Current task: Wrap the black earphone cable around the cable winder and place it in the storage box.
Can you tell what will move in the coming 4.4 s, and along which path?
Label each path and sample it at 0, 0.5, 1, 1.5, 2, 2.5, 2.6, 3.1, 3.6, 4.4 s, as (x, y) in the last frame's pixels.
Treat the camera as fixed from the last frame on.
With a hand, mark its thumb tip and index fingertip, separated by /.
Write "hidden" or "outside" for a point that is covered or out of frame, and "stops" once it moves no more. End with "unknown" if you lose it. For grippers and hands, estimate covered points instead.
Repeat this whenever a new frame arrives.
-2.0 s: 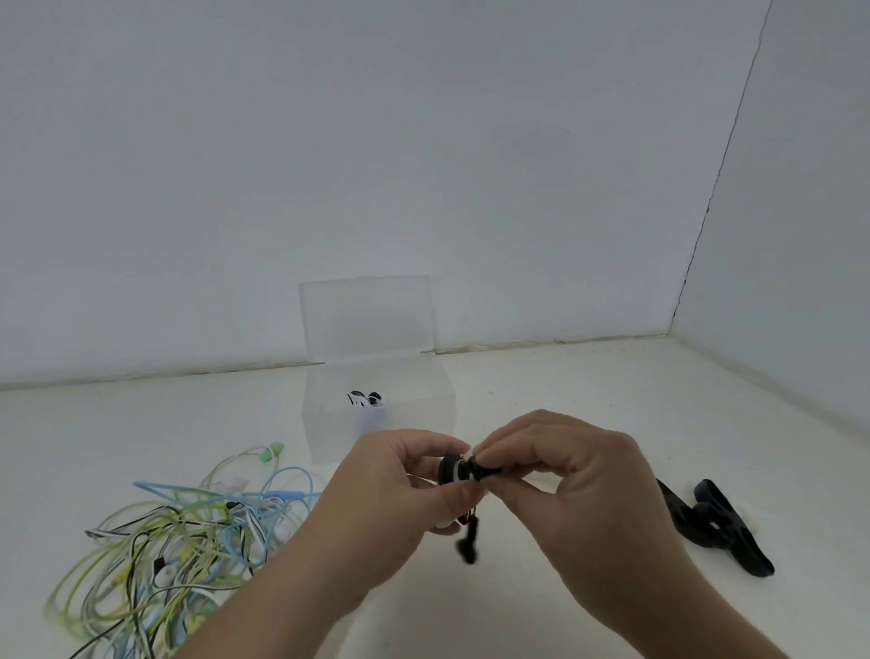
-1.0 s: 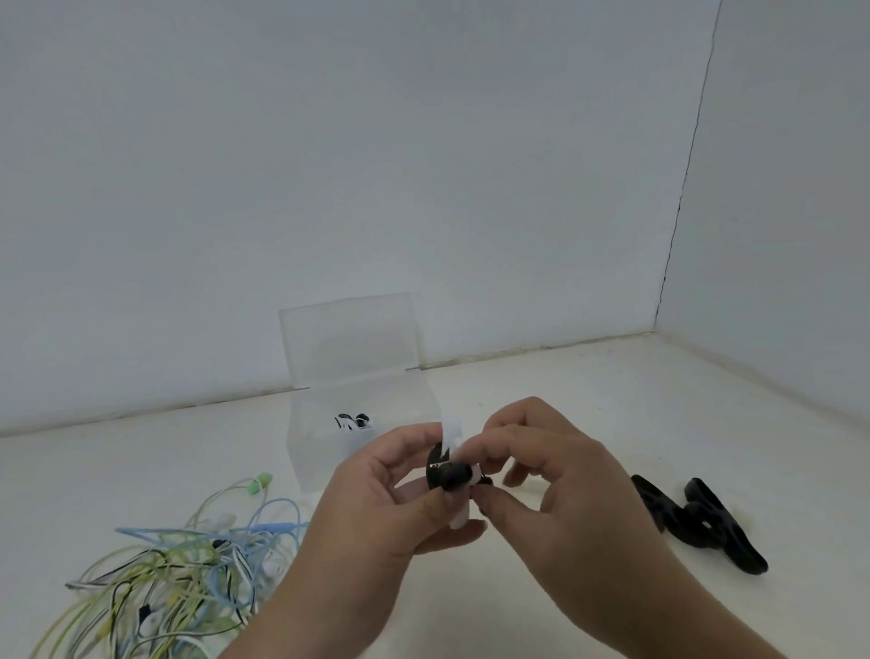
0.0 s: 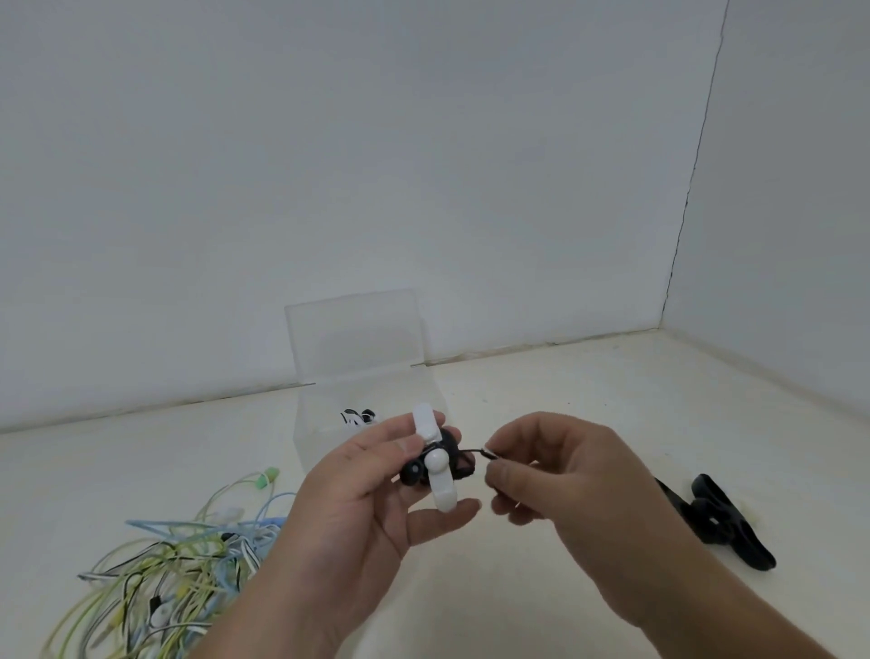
black earphones on white winder: (438, 461) (464, 508) (472, 519) (473, 526) (469, 509) (467, 493) (467, 492) (464, 493) (466, 494) (473, 483)
left hand: (431, 452)/(463, 433) (480, 489)/(492, 481) (501, 508)/(508, 490) (512, 494)/(514, 498) (481, 485)/(506, 489) (475, 471)/(502, 469) (470, 474)/(504, 469) (466, 478)/(497, 461) (471, 469)/(503, 470) (450, 451)/(496, 465)
right hand: (489, 468)/(486, 453) (503, 450)/(495, 442) (492, 459)/(496, 447) (479, 477)/(488, 461) (482, 481)/(459, 443) (481, 477)/(474, 459) (480, 483)/(471, 468) (479, 484)/(468, 469) (465, 507)/(453, 466) (468, 489)/(452, 454)

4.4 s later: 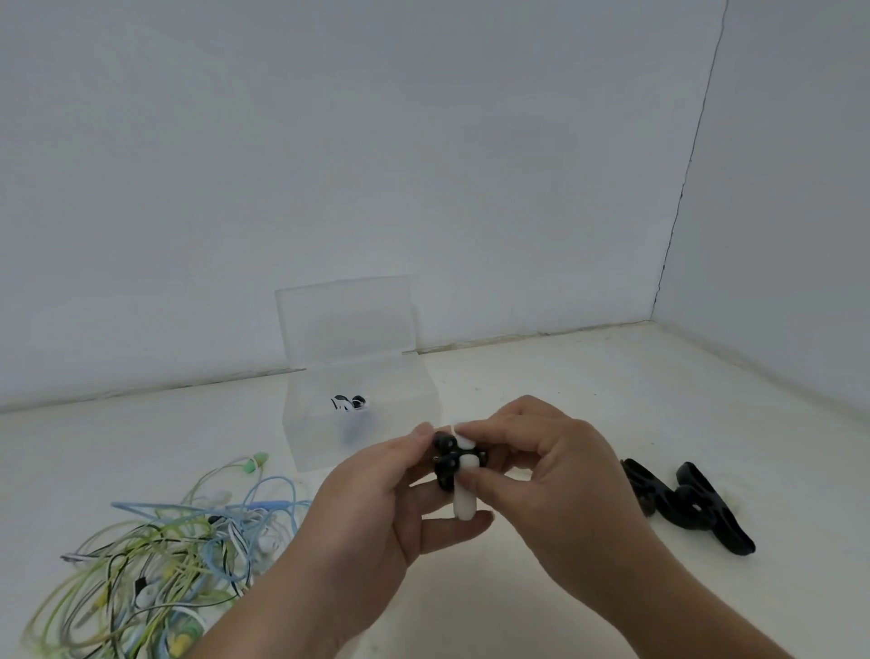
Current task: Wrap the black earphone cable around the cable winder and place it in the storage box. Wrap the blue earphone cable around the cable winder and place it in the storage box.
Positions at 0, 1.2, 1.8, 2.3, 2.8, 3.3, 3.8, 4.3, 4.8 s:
black earphones on white winder: (461, 466) (372, 344) (367, 393) (341, 401) stops
blue earphones: (241, 514) (241, 514) (241, 514) (241, 514) (264, 546) (417, 493) (440, 508) (446, 548) (450, 534)
tangled bunch of green, yellow and white earphones: (143, 579) (143, 579) (143, 579) (143, 579) (143, 579) (169, 586) (189, 582) (202, 583) (258, 598)
left hand: (439, 435)/(485, 450) (244, 386)/(257, 376) (282, 418)/(288, 395) (259, 403)/(269, 385) (261, 386)/(288, 381) (350, 444)/(351, 460) (370, 438)/(399, 411) (389, 589)/(405, 509) (393, 536)/(373, 500)
right hand: (457, 474)/(442, 439) (395, 353)/(377, 338) (388, 382)/(394, 382) (373, 374)/(370, 369) (320, 529)/(316, 542) (484, 407)/(484, 409) (486, 408)/(472, 445) (497, 490)/(460, 442) (477, 456)/(482, 484)

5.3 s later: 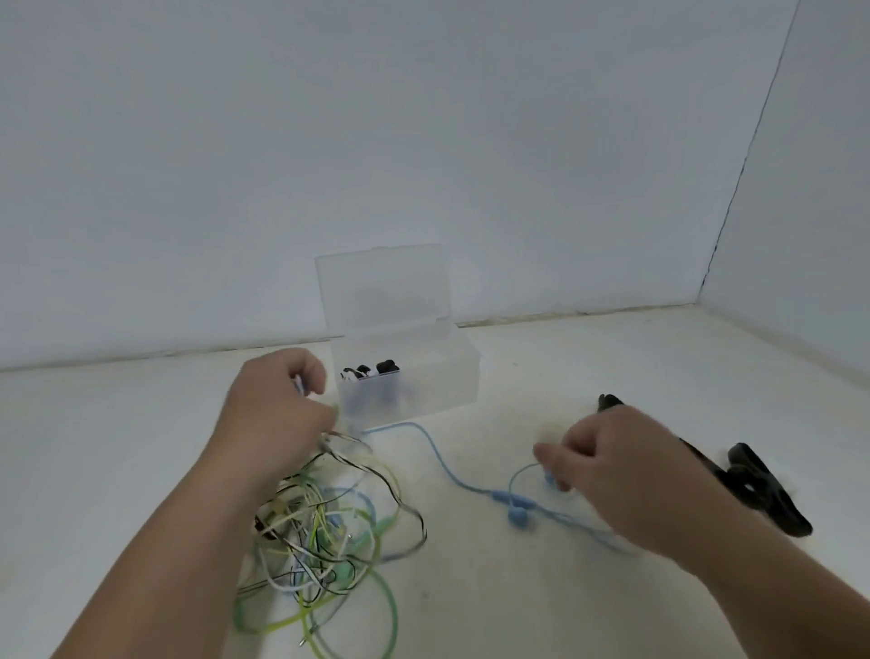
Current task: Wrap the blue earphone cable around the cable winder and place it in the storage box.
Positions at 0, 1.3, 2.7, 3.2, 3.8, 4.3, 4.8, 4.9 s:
blue earphones: (510, 499) (550, 475) (620, 487) (616, 488) (543, 543) (589, 495) (590, 504) (591, 504)
tangled bunch of green, yellow and white earphones: (315, 537) (280, 520) (318, 554) (336, 502) (362, 540) (319, 529) stops
left hand: (318, 424)/(316, 401) (508, 508)/(541, 398) (372, 482)/(367, 468) (390, 391)/(399, 391) (461, 473)/(462, 466) (346, 487)/(350, 448) (345, 461)/(392, 389) (387, 441)/(429, 367)
right hand: (536, 440)/(580, 487) (553, 395)/(526, 408) (635, 333)/(611, 367) (624, 370)/(611, 391) (481, 447)/(481, 464) (684, 330)/(679, 340) (647, 373)/(660, 387) (623, 374)/(649, 402)

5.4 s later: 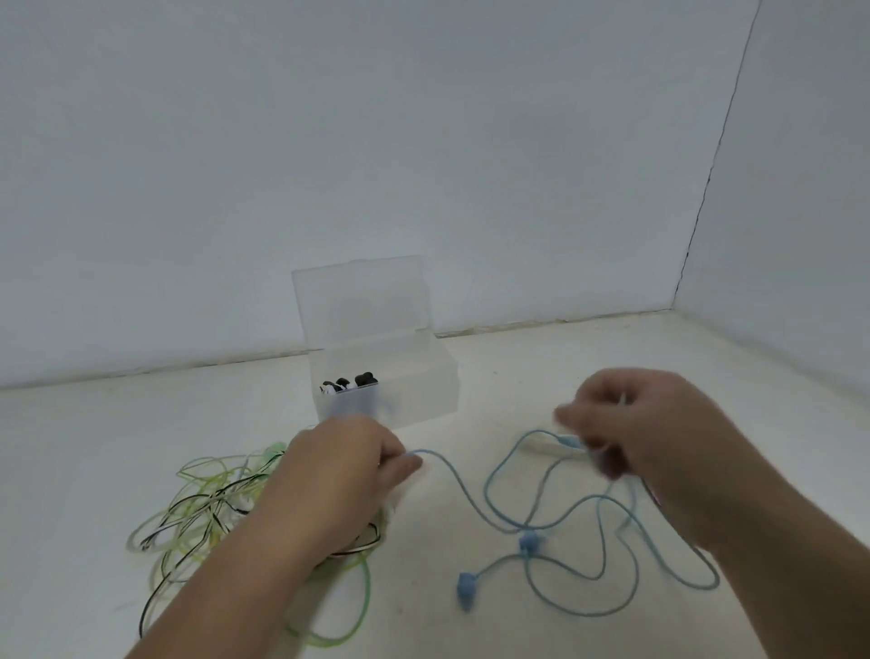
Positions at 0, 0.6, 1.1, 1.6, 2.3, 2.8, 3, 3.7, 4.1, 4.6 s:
blue earphones: (557, 516) (549, 526) (570, 527) (571, 524) (565, 528) (569, 524) (599, 512) (563, 539) (557, 542) (532, 548)
white cable winder: (549, 446) (549, 446) (549, 446) (549, 446) (549, 446) (549, 446) (549, 446) (549, 446) (553, 458) (514, 419)
tangled bunch of green, yellow and white earphones: (238, 523) (255, 533) (277, 563) (225, 524) stops
left hand: (421, 445)/(392, 471) (426, 501)/(417, 501) (324, 489)/(347, 476) (417, 460)/(449, 437) (423, 464)/(450, 457) (422, 463)/(448, 458) (422, 458)/(448, 455) (426, 458)/(450, 454) (427, 460)/(450, 451) (436, 413)/(458, 434)
right hand: (556, 417)/(586, 434) (520, 394)/(513, 439) (649, 351)/(615, 358) (604, 376)/(578, 391) (565, 427)/(589, 449) (594, 393)/(601, 425) (688, 341)/(646, 397) (549, 455)/(581, 446) (548, 445)/(562, 454) (494, 469)/(526, 457)

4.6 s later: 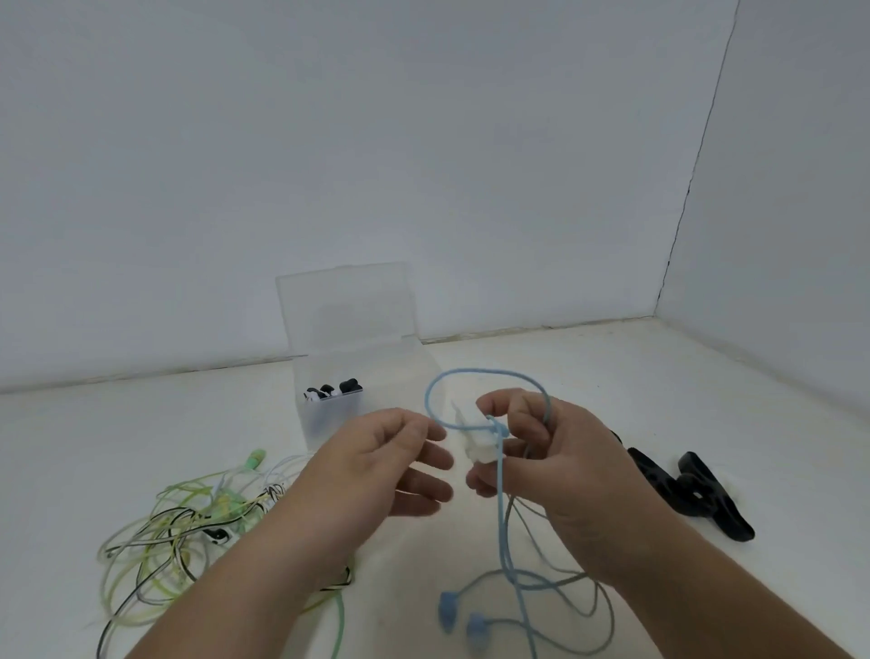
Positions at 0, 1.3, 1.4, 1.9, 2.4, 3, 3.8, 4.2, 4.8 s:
blue earphones: (514, 557) (515, 552) (514, 551) (511, 554) (518, 559) (544, 561) (539, 562) (529, 572) (536, 571)
white cable winder: (478, 438) (408, 430) (410, 429) (459, 434) (513, 489) (485, 461) (462, 428) (469, 450) (498, 442)
left hand: (420, 421)/(442, 441) (406, 404)/(434, 401) (412, 410)/(437, 400) (443, 432)/(443, 401) (494, 477)/(498, 461) (474, 462)/(481, 436) (465, 450)/(468, 413) (472, 458)/(466, 429) (477, 442)/(476, 422)
right hand: (477, 477)/(508, 465) (508, 401)/(494, 443) (506, 403)/(497, 441) (490, 419)/(481, 444) (541, 376)/(524, 409) (617, 373)/(603, 392) (575, 416)/(558, 392) (494, 437)/(470, 441) (498, 424)/(505, 466)

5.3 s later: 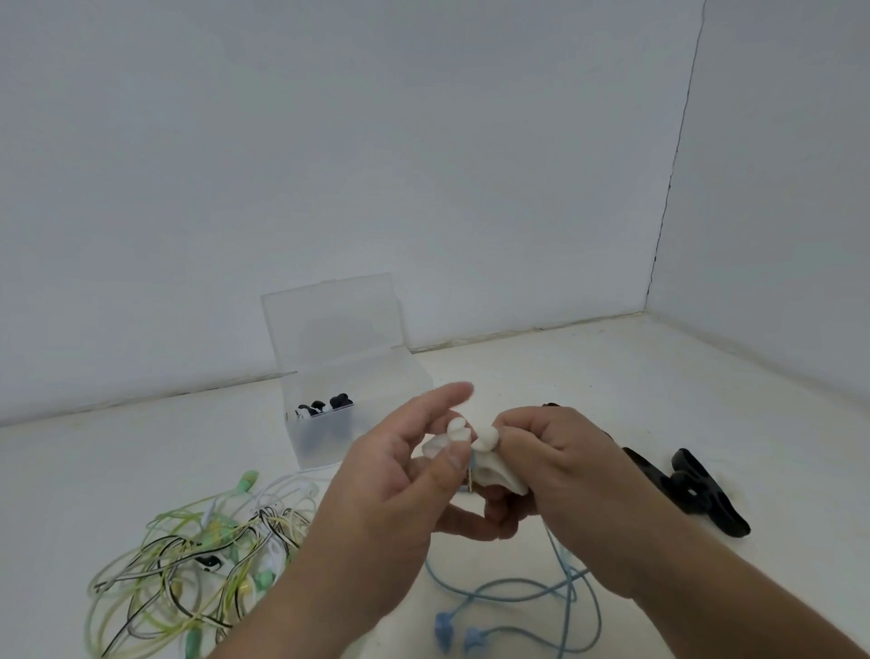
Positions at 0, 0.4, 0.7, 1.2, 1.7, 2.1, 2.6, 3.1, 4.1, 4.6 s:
blue earphones: (527, 584) (527, 587) (528, 588) (523, 586) (518, 586) (514, 586) (509, 586) (514, 573) (518, 577) (521, 581)
white cable winder: (474, 457) (474, 456) (470, 460) (454, 454) (441, 434) (445, 427) (408, 409) (428, 431) (478, 449) (465, 476)
left hand: (469, 449)/(488, 405) (462, 436)/(480, 435) (453, 443)/(474, 440) (445, 429)/(467, 389) (449, 428)/(426, 381) (446, 442)/(444, 407) (410, 425)/(398, 399) (438, 447)/(430, 399) (457, 452)/(480, 441) (461, 459)/(479, 459)
right hand: (493, 439)/(482, 486) (495, 437)/(473, 481) (489, 445)/(460, 484) (481, 436)/(475, 481) (465, 440)/(464, 473) (447, 454)/(463, 478) (444, 468)/(450, 515) (491, 410)/(481, 450) (509, 396)/(497, 425) (493, 417)/(492, 449)

